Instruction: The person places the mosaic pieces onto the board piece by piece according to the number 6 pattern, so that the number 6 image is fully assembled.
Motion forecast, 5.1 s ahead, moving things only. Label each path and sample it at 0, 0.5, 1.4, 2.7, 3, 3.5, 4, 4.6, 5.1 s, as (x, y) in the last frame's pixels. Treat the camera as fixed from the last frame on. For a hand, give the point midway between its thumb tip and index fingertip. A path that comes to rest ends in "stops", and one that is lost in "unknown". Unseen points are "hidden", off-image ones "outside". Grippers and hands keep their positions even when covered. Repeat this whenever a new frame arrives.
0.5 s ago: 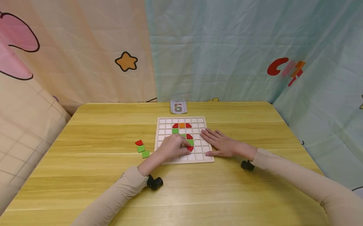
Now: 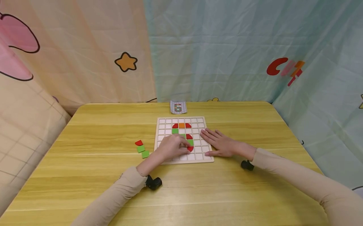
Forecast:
green square mosaic piece: (145, 154) (145, 154) (145, 154) (145, 153) (147, 151) (158, 147) (172, 146) (182, 149) (183, 150)
left hand: (188, 150) (176, 144) (152, 147) (144, 155) (146, 152) (157, 150) (171, 148) (181, 150) (182, 151)

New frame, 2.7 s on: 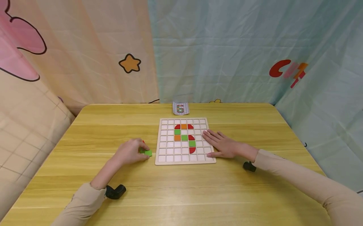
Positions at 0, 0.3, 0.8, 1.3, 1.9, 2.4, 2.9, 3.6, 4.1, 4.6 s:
green square mosaic piece: (148, 153) (150, 151) (160, 148) (174, 147) (184, 149) stops
left hand: (146, 155) (148, 152) (160, 150) (173, 149) (183, 151) (184, 152) (183, 151) (166, 146) (151, 143) (142, 143)

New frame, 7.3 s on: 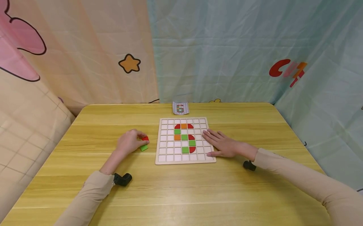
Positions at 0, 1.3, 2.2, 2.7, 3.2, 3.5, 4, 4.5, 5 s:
red quarter-circle mosaic piece: (145, 139) (166, 144) (177, 149) stops
left hand: (145, 140) (167, 147) (178, 151) (176, 151) (176, 151) (169, 147) (153, 142) (143, 147) (140, 148)

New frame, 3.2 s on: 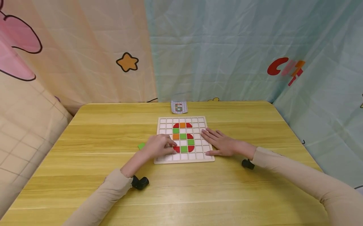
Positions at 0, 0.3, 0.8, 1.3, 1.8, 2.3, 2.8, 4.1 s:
green square mosaic piece: (142, 146) (142, 146) (142, 146) (142, 146) (142, 147) (142, 146) (145, 143) (166, 139)
left hand: (174, 150) (168, 147) (152, 142) (142, 146) (139, 148) (139, 148) (142, 145) (163, 141)

